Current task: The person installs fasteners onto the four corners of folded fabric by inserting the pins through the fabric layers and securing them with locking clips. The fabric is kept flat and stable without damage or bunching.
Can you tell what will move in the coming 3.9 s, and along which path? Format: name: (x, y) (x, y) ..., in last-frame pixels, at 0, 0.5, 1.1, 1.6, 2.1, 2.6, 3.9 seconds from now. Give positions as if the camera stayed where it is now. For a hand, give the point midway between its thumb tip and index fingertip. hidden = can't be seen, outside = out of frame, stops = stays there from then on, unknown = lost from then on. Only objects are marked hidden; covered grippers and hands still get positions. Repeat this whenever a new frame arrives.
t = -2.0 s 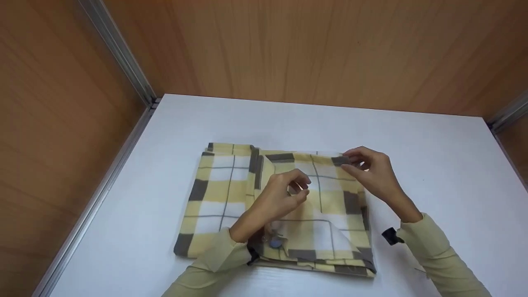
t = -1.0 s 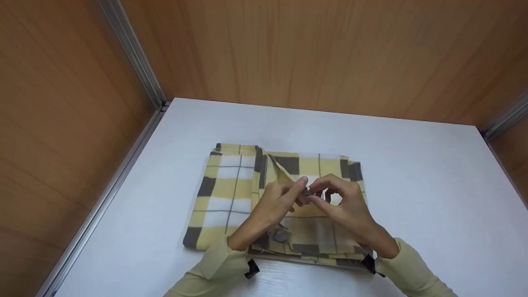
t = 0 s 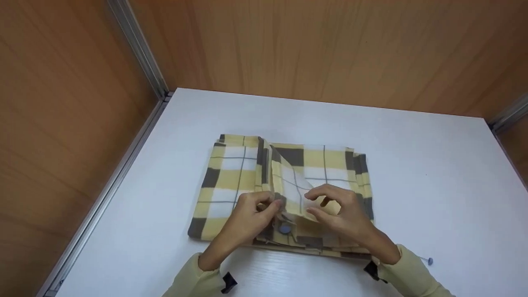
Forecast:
blue-headed fastener pin: (428, 261) (428, 261) (428, 260) (429, 259) (423, 253) (395, 222) (312, 191)
right hand: (302, 205) (337, 206) (389, 227) (418, 256) (417, 255) (391, 225) (309, 195)

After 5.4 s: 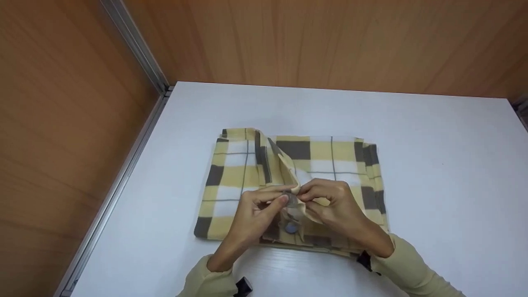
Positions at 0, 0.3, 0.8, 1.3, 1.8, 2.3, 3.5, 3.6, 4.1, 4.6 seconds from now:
left hand: (287, 200) (286, 200) (286, 197) (287, 196) (284, 200) (293, 195) (316, 228) (328, 249) outside outside
right hand: (297, 201) (296, 200) (296, 202) (297, 209) (306, 201) (301, 202) (319, 187) (320, 186) (320, 183) (321, 182)

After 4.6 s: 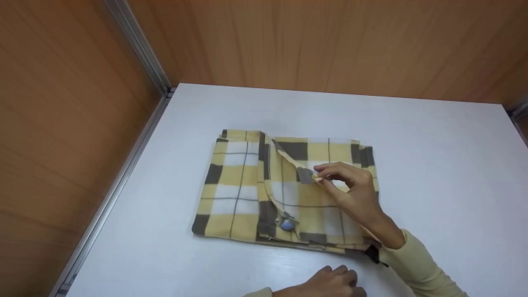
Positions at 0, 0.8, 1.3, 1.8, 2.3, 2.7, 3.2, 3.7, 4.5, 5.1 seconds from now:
blue-headed fastener pin: hidden hidden hidden hidden hidden hidden hidden hidden (311, 175) (296, 196)
round blue locking clip: hidden hidden (342, 253) (314, 210) (300, 186) (302, 185) (305, 183) (305, 180) hidden hidden
left hand: outside outside (344, 255) (316, 211) (301, 188) (303, 186) (306, 184) (304, 182) (305, 181) (288, 203)
right hand: (316, 179) (316, 178) (318, 178) (319, 177) (319, 176) (318, 175) (318, 176) (316, 179) (310, 185) (297, 206)

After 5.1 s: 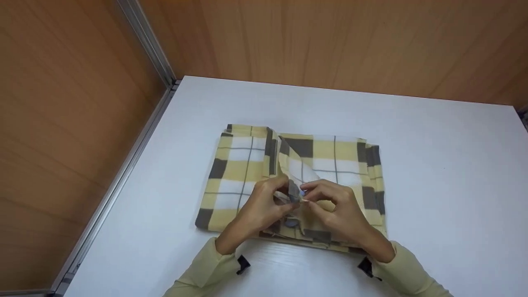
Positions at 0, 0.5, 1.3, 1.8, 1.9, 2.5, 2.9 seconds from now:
blue-headed fastener pin: (302, 194) (289, 206) hidden hidden hidden hidden hidden
left hand: (293, 200) (273, 212) (268, 204) (276, 196) (279, 194) (280, 191) (273, 187)
right hand: (302, 203) (289, 219) (269, 226) (287, 206) (294, 200) (356, 148) (373, 137)

